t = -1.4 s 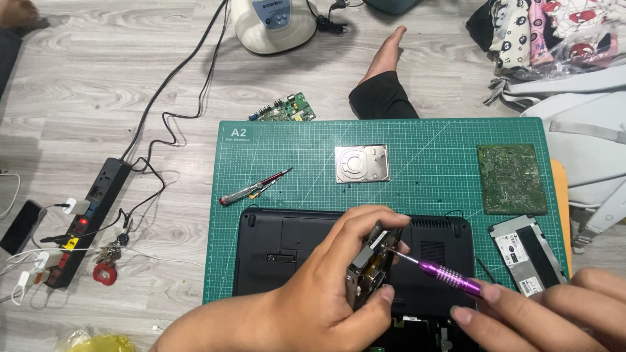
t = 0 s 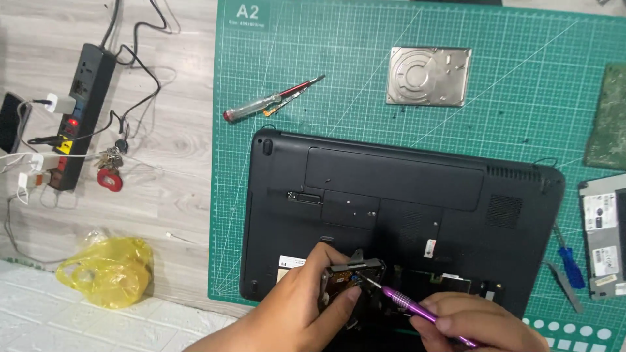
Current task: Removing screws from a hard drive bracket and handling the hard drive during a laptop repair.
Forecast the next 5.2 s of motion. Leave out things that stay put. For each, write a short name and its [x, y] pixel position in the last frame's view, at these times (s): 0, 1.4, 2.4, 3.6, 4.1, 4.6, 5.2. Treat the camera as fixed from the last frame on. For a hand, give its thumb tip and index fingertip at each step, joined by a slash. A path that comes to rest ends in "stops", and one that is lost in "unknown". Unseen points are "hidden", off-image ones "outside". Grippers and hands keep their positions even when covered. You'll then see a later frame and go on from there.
open hard drive in metal bracket: [350, 288] [339, 258] [330, 243] [332, 240] [334, 239] stops
purple precision screwdriver: [416, 309] [397, 276] [386, 259] [391, 257] stops
left hand: [353, 293]/[349, 273] [338, 266]/[327, 222] [330, 248]/[314, 219] [334, 243]/[326, 220] [335, 240]/[330, 219] stops
right hand: [417, 328]/[446, 313] [406, 283]/[416, 274] [402, 265]/[399, 256] [401, 260]/[400, 253] [403, 259]/[401, 250] stops

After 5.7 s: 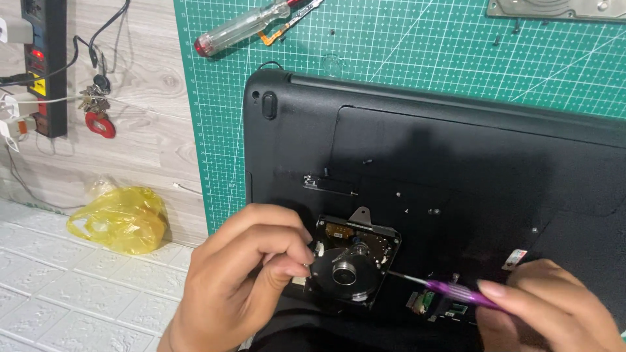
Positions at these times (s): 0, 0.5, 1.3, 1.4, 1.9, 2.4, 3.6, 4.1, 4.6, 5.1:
purple precision screwdriver: [462, 293] [468, 315] [423, 321] [423, 319] [415, 312] [421, 315] [483, 349] outside outside outside
left hand: [309, 257]/[306, 259] [330, 278]/[318, 282] [358, 293]/[346, 295] [360, 290]/[347, 293] [354, 279]/[356, 273] [352, 277]/[359, 284] [366, 314]/[358, 316] outside/[383, 330] outside/[396, 318] outside/[385, 311]
right hand: [483, 315]/[477, 279] [484, 325]/[500, 308] [445, 312]/[465, 316] [440, 324]/[453, 321] [432, 321]/[449, 325] [436, 322]/[450, 323] [511, 351]/[493, 315] outside [383, 346]/[366, 349] [379, 339]/outside

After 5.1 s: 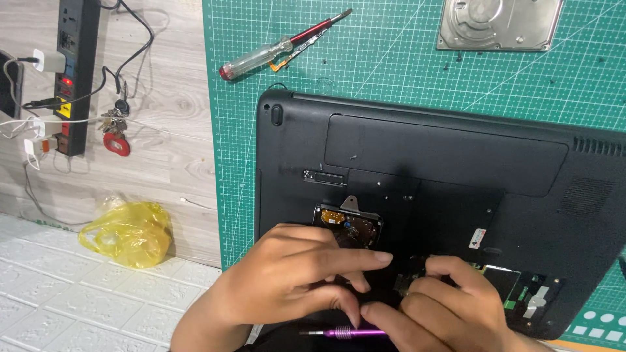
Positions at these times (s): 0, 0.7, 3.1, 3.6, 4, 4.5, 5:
open hard drive in metal bracket: [346, 238] [348, 247] [365, 236] [367, 244] stops
purple precision screwdriver: [352, 332] [360, 266] hidden [429, 272] [439, 279] [439, 276] [438, 273]
left hand: [363, 306]/[380, 258] [348, 251]/[341, 208] [381, 263]/[358, 201] [367, 287]/[350, 214] [366, 290]/[346, 213] [353, 289]/[355, 219] [345, 286]/[348, 216]
right hand: [378, 298]/[377, 308] [376, 227]/[371, 226] unknown

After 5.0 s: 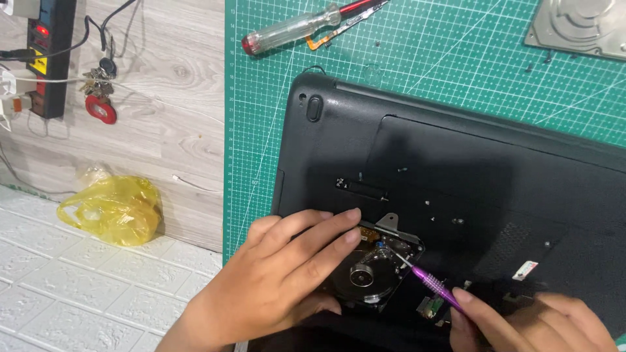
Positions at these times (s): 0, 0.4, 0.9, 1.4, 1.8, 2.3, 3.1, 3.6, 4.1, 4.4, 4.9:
open hard drive in metal bracket: [371, 265] [379, 278] [376, 281] [383, 351] [421, 322] [415, 288] [357, 287] outside [323, 351] outside [362, 350]
purple precision screwdriver: [440, 289] [465, 307] [462, 338] [467, 342] outside outside outside outside [420, 319] [401, 325] [387, 309]
left hand: [344, 308]/[356, 232] [330, 285]/[342, 249] [371, 320]/[324, 253] outside/[361, 310] [429, 346]/[506, 316] [417, 349]/[458, 301] [346, 315]/[374, 246] outside/[359, 278] outside/[367, 285] outside/[388, 287] outside/[392, 283]
right hand: [467, 316]/[466, 291] [484, 328]/[484, 299] [478, 339]/[477, 331] [483, 347]/[474, 337] outside/[492, 345] outside outside/[515, 344] outside/[507, 338] [443, 326]/[452, 313] [470, 311]/[502, 339] [499, 300]/[516, 316]

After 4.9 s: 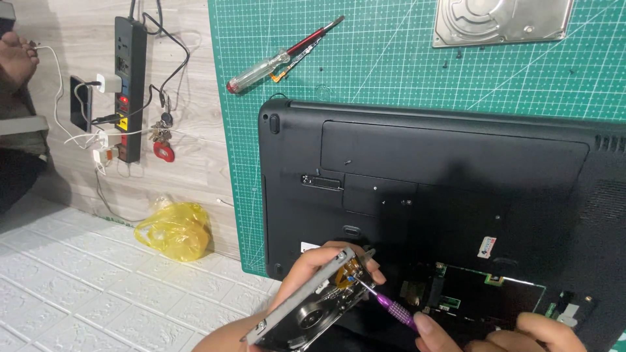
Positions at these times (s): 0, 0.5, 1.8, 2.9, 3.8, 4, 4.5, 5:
open hard drive in metal bracket: [313, 303] [311, 295] [367, 276] [308, 284] [289, 271] [263, 259] [288, 249] [313, 247]
purple precision screwdriver: [401, 314] [408, 311] [417, 278] [399, 284] [415, 278] [430, 286] [458, 266] [452, 231]
left hand: [255, 349]/[346, 256] [272, 318]/[344, 236] [385, 311]/[360, 235] [271, 328]/[329, 233] [245, 299]/[306, 223] [207, 290]/[264, 230] [289, 279]/[242, 219] [317, 270]/[275, 223]
right hand: [521, 307]/[541, 326] [461, 322]/[463, 328] [423, 302]/[419, 284] [402, 306]/[405, 294] [419, 300]/[421, 286] [445, 304]/[448, 296] [554, 287]/[557, 279] [567, 294]/[566, 279]

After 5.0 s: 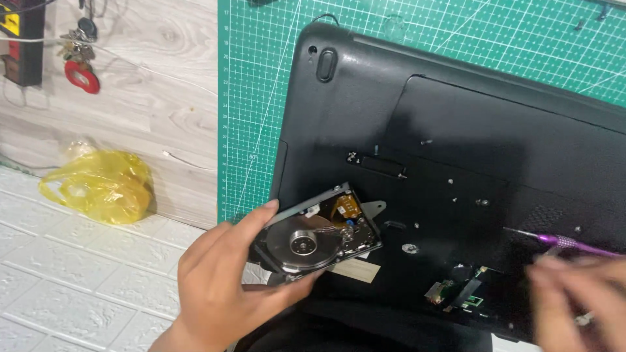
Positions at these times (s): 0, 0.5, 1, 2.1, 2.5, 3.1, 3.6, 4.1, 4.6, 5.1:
open hard drive in metal bracket: [315, 236] [320, 238] [326, 242] [369, 243] stops
tiny silver screw: [417, 225] [413, 228] [409, 235] [398, 251] [394, 246] [420, 240] [416, 253] [412, 242] [425, 237] [430, 243]
left hand: [314, 261]/[268, 205] [325, 259]/[277, 208] [326, 259]/[283, 208] [376, 271]/[331, 213] stops
right hand: [543, 277]/[549, 265] [429, 233]/[428, 233] [431, 231]/[428, 238] [411, 259]/[412, 250] [404, 252]/[409, 245] [430, 246]/[437, 249] [428, 264]/[427, 257] [425, 251]/[426, 240] [444, 242]/[443, 238] [450, 249]/[445, 244]

